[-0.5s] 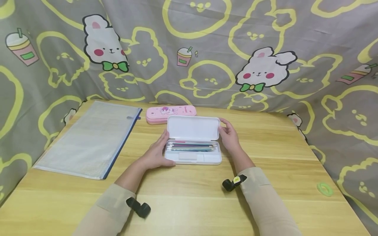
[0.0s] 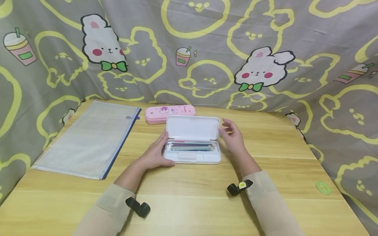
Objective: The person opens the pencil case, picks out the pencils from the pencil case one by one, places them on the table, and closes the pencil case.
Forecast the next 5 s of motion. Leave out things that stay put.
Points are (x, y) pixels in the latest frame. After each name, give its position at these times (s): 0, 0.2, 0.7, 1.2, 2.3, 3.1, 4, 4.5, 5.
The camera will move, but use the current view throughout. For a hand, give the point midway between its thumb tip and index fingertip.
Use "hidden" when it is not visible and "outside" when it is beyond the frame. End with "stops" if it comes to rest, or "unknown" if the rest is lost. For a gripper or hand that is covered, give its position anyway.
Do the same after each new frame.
dark purple pencil: (191, 145) (191, 145) (191, 145) (191, 145) (222, 140) (254, 142) stops
right hand: (221, 125) (218, 134) (208, 146) (207, 147) (240, 146) (270, 147) (269, 144) (241, 141) (214, 145)

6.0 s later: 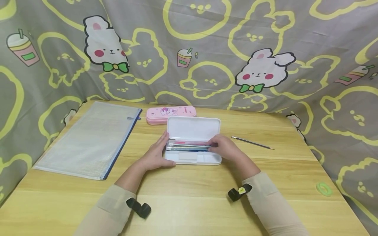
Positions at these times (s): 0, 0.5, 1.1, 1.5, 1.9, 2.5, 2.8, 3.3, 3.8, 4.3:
light green pencil: (193, 144) (207, 141) (248, 145) (252, 146) stops
right hand: (208, 149) (224, 146) (265, 152) (268, 153) (268, 152) (265, 150) (254, 148) (225, 147) (207, 148) (205, 148)

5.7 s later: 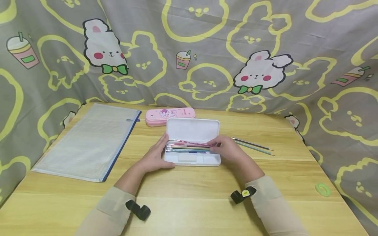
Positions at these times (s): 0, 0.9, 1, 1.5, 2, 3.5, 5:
red pencil: (198, 144) (248, 148) (251, 148) (252, 150) stops
pale yellow pencil: hidden (192, 149) (192, 149) (192, 149) (192, 149) (192, 149) (215, 144)
right hand: (210, 148) (261, 154) (265, 155) (264, 156) (264, 157) (207, 150) (234, 149)

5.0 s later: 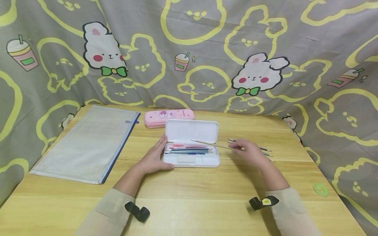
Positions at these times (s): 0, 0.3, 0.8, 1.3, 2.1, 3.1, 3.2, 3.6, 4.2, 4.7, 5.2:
pale yellow pencil: (214, 145) (232, 147) (250, 153) (250, 155) stops
light blue pencil: (190, 151) (190, 151) (190, 151) (190, 151) (190, 151) (190, 151) (190, 151) (190, 151) (190, 151) (190, 150) (197, 147)
right hand: (232, 149) (250, 152) (266, 160) (266, 162) (260, 159) (209, 151) (208, 151) (206, 152) (206, 151) (206, 151) (216, 149)

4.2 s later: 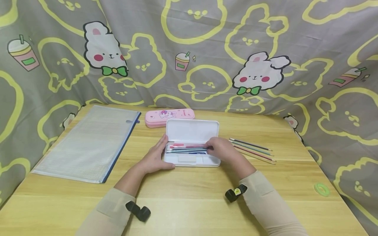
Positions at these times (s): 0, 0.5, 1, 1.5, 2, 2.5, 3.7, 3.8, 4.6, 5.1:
light blue pencil: (191, 150) (190, 150) (198, 146) (231, 148) (248, 154) (251, 158) (252, 160) stops
right hand: (206, 151) (206, 151) (217, 149) (248, 154) (266, 164) (269, 168) (269, 166) (268, 165) (222, 150) (207, 150)

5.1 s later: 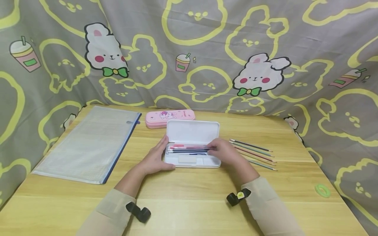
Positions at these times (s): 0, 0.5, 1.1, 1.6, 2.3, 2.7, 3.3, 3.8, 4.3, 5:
navy blue pencil: (191, 150) (191, 150) (191, 150) (192, 149) (220, 147) (240, 154) (251, 162) (251, 165) stops
right hand: (207, 151) (207, 152) (206, 152) (209, 151) (238, 154) (260, 163) (270, 173) (270, 175) (270, 174) (241, 157)

